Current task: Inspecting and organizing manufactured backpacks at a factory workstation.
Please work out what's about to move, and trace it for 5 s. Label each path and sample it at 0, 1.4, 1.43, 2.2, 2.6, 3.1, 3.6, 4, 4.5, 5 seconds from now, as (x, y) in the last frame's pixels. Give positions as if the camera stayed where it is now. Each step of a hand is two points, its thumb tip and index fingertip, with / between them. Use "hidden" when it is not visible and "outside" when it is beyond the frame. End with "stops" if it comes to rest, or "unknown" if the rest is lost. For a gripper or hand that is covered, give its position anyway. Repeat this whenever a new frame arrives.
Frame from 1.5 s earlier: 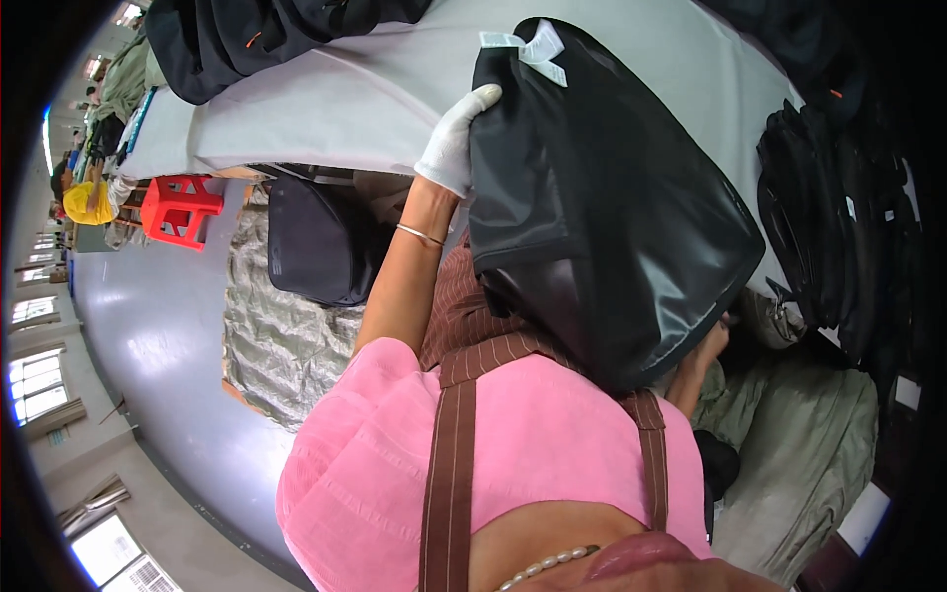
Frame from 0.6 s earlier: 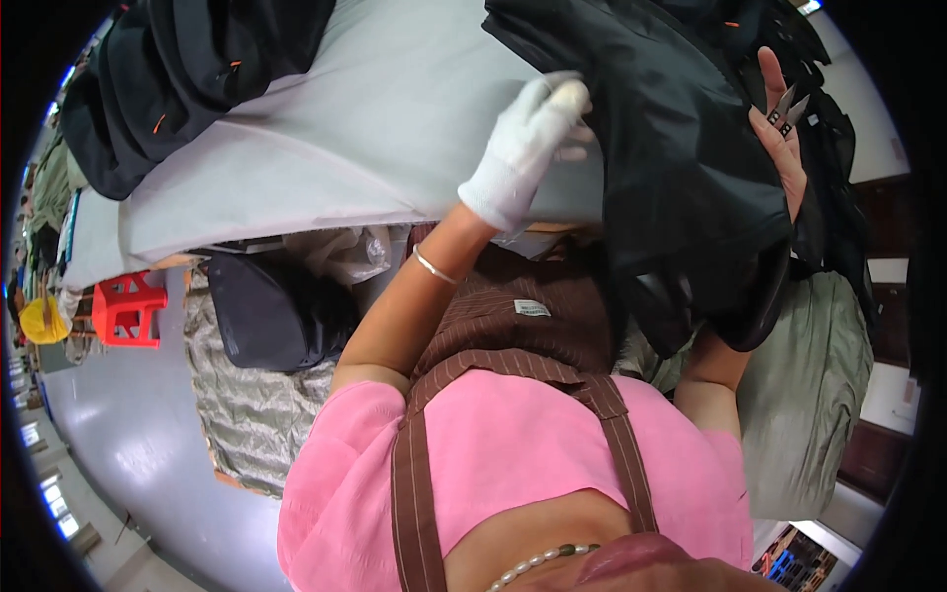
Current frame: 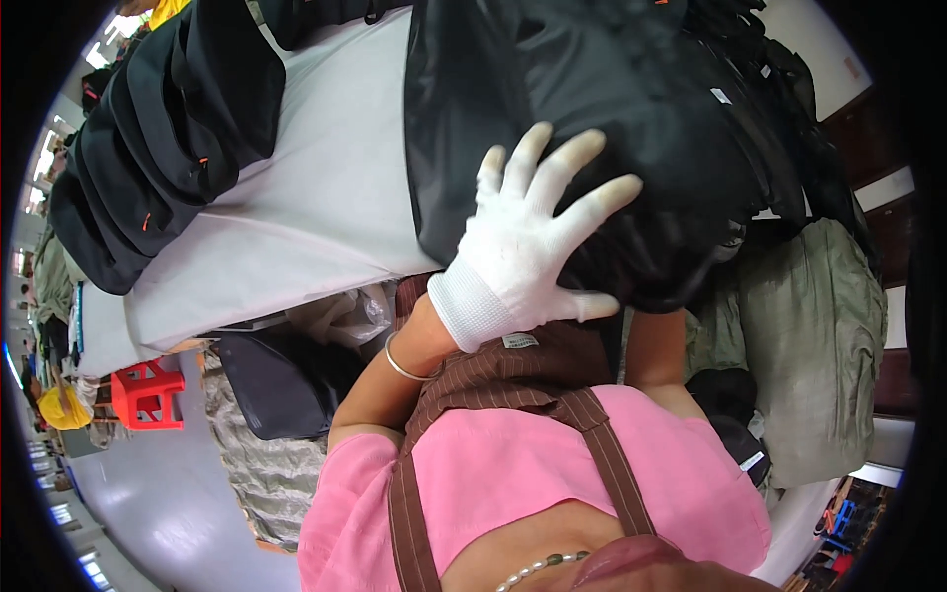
black inside-out backpack: (577, 126) (501, 204) (500, 204) (469, 197) (472, 189) (475, 196) (482, 195) (486, 207) (484, 211) (509, 220)
thread snips with neon yellow cord: hidden (624, 192) (617, 187) hidden hidden hidden hidden hidden hidden (636, 211)
left hand: (600, 290)/(611, 178) (515, 289)/(522, 248) (513, 292)/(521, 251) (511, 218)/(510, 192) (502, 220)/(504, 196) (504, 213)/(505, 191) (514, 212)/(523, 200) (502, 209)/(512, 197) (500, 211)/(510, 201) (418, 220)/(425, 192)
right hand: (665, 165)/(662, 131) (616, 184)/(606, 170) (612, 178)/(603, 164) (576, 180)/(573, 164) (577, 229)/(573, 203) (577, 211)/(571, 187) (574, 218)/(568, 192) (573, 221)/(563, 202) (549, 209)/(539, 182) (619, 201)/(613, 193)

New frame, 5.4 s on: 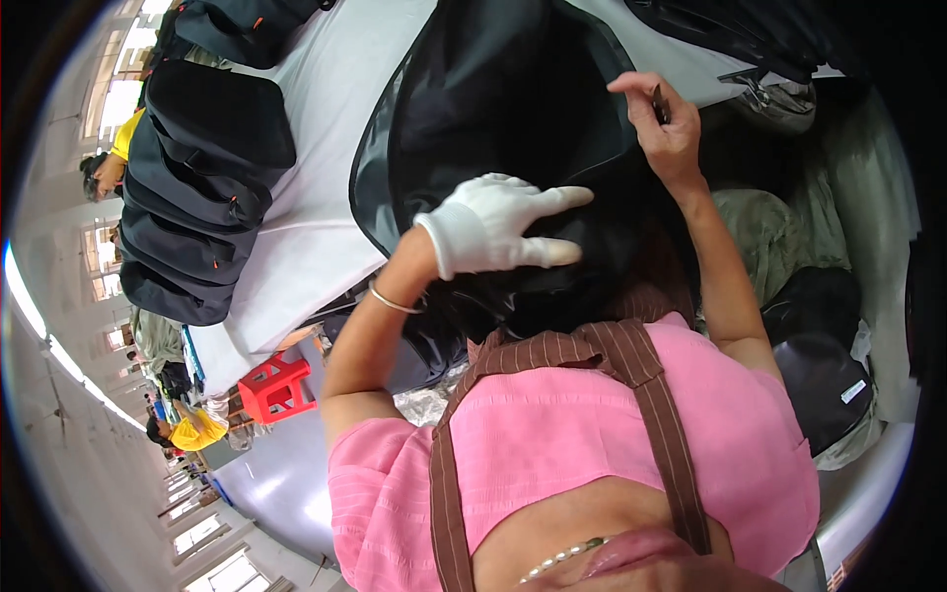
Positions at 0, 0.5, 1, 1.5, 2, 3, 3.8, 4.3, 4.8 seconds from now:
black inside-out backpack: (503, 155) (485, 167) (471, 140) (465, 150) (460, 165) stops
thread snips with neon yellow cord: (660, 105) (623, 139) (600, 136) (580, 133) (561, 131) (726, 103) (708, 127) (623, 168) (628, 169)
left hand: (578, 253)/(588, 185) (544, 136)/(533, 135) (352, 0)/(345, 23) (478, 74)/(445, 65) (484, 97)/(468, 73) (512, 179)/(516, 170) (591, 164)/(596, 154) stops
right hand: (626, 89)/(613, 87) (603, 122)/(591, 118) (637, 179)/(628, 173) (561, 212)/(547, 209) (539, 144)/(518, 129) (722, 97)/(729, 83) (691, 122)/(705, 97) (621, 173)/(617, 151) (625, 165)/(618, 157)

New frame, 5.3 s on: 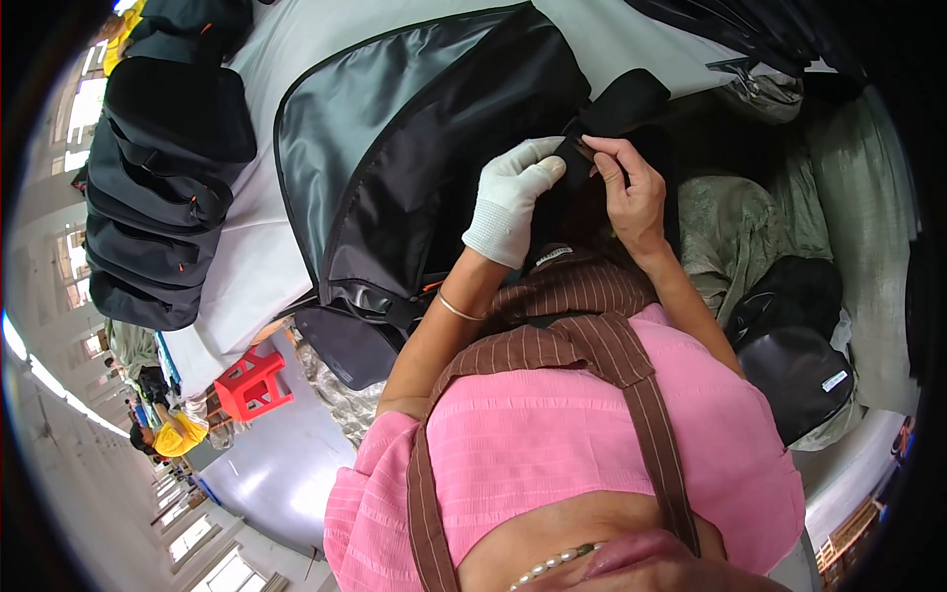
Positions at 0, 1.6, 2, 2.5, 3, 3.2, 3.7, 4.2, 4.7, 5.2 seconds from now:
black inside-out backpack: (423, 163) (420, 158) (419, 155) (418, 151) (417, 152) (412, 155) (438, 183) (448, 135) (464, 116) (465, 115)
thread snips with neon yellow cord: (601, 157) (598, 143) (595, 152) (567, 153) (577, 143) (575, 143) (501, 188) (499, 179) (499, 188) (493, 189)
left hand: (559, 162)/(571, 147) (568, 192)/(533, 147) (549, 168)/(520, 156) (532, 158)/(508, 151) (537, 173)/(513, 152) (472, 197)/(463, 169) (383, 243)/(359, 243) (387, 164)/(365, 170) (415, 139)/(389, 140) (416, 141)/(388, 142)
right hand: (599, 153)/(590, 141) (591, 145)/(568, 146) (573, 157)/(558, 141) (567, 163)/(562, 137) (572, 148)/(571, 127) (556, 154)/(556, 120) (491, 202)/(473, 178) (515, 178)/(484, 173) (490, 202)/(484, 191) (478, 210)/(475, 203)

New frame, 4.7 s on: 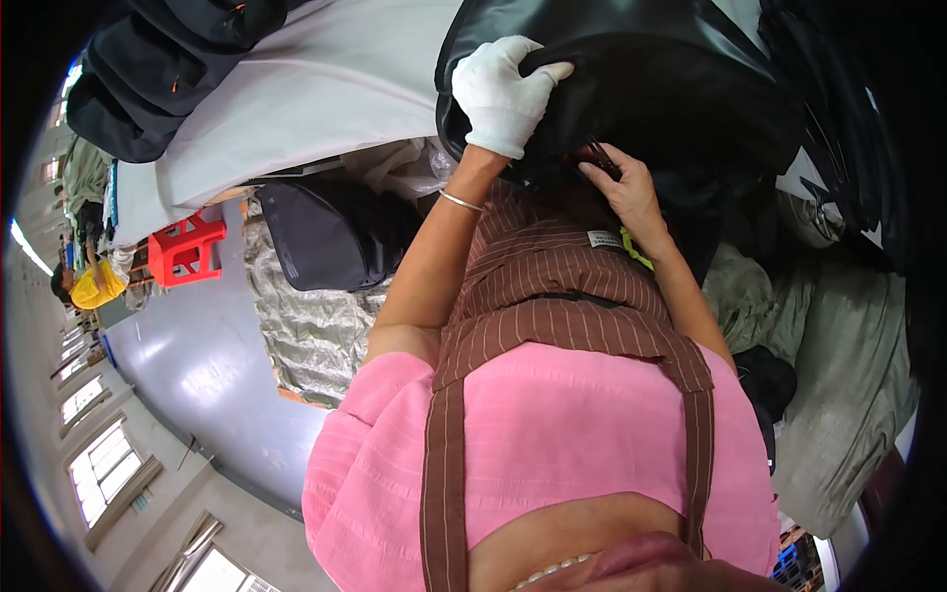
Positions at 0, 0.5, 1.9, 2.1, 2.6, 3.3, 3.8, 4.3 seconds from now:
black inside-out backpack: (621, 81) (622, 81) (615, 90) (614, 93) (616, 100) stops
thread snips with neon yellow cord: (599, 160) (594, 158) (583, 163) (605, 153) (592, 168) (575, 186) (581, 188) (583, 191)
left hand: (566, 67)/(534, 51) (565, 70)/(532, 52) (561, 185)/(556, 169) (551, 182)/(550, 167) (524, 181)/(543, 179) (517, 178)/(536, 182) (524, 182)/(541, 183) (531, 181)/(547, 183)
right hand: (585, 167)/(581, 154) (570, 168)/(566, 159) (567, 160)/(558, 146) (583, 153)/(572, 141) (578, 175)/(575, 145) (568, 192)/(566, 172) (574, 195)/(574, 174) (578, 195)/(577, 176)

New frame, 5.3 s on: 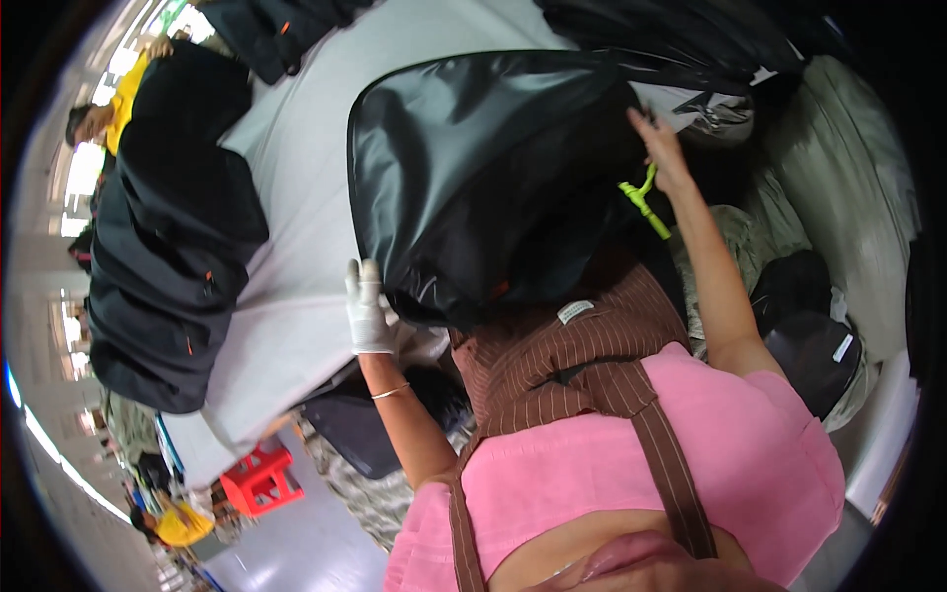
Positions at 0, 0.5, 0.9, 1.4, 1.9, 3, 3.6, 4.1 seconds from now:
black inside-out backpack: (496, 178) (503, 175) (785, 258) (788, 349) (799, 326) stops
black inside-out backpack: (673, 33) (673, 33) (673, 33) (673, 33) (673, 33) (517, 119) (507, 156) (499, 148)
thread snips with neon yellow cord: (650, 121) (699, 129) (739, 111) (774, 95) (798, 85) (616, 289) (646, 196) hidden
left hand: (372, 267)/(360, 261) (401, 265)/(390, 242) (658, 235)/(665, 199) (680, 309)/(685, 295) (623, 240)/(624, 232) (379, 188)/(415, 162) (434, 233)/(447, 221) (585, 177)/(539, 143)
right hand: (631, 109)/(637, 108) (670, 117)/(675, 118) unknown

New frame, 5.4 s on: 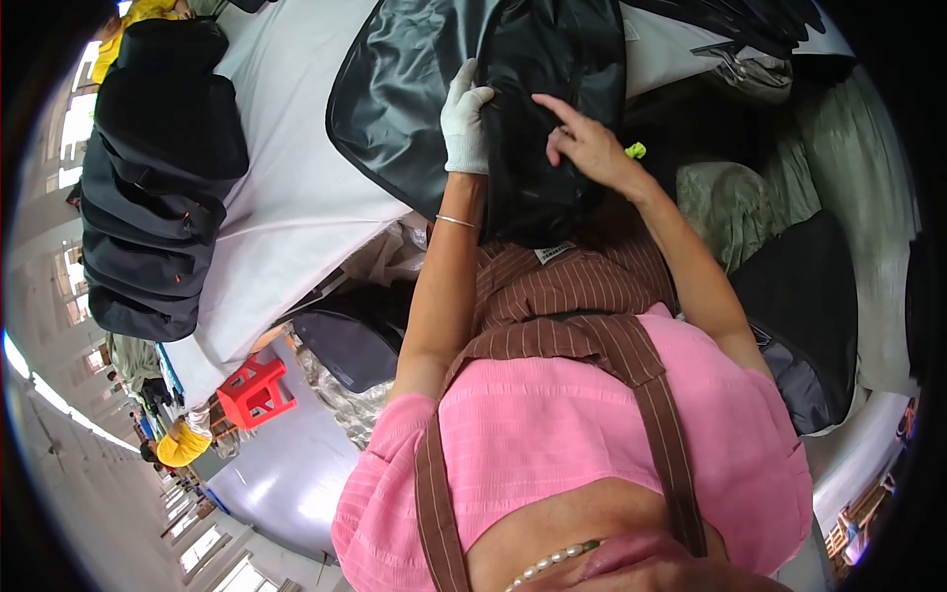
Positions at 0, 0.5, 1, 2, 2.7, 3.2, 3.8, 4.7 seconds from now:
black inside-out backpack: (481, 107) (473, 107) (472, 119) (457, 116) (465, 125) (468, 128) (471, 137) (469, 149)
thread snips with neon yellow cord: hidden hidden hidden (579, 149) (614, 153) (587, 170) (615, 222) (606, 179)
left hand: (485, 91)/(474, 62) (464, 98)/(457, 65) (435, 124)/(436, 92) (447, 140)/(456, 115) (541, 172)/(550, 141) (537, 177)/(537, 153) (574, 252)/(586, 233) (557, 202)/(571, 199)
right hand: (559, 134)/(535, 102) (572, 115)/(564, 106) (606, 129)/(598, 122) (551, 177)/(558, 156) (573, 161)/(578, 144) (560, 181)/(559, 163) (593, 209)/(601, 207) (604, 199)/(598, 161)

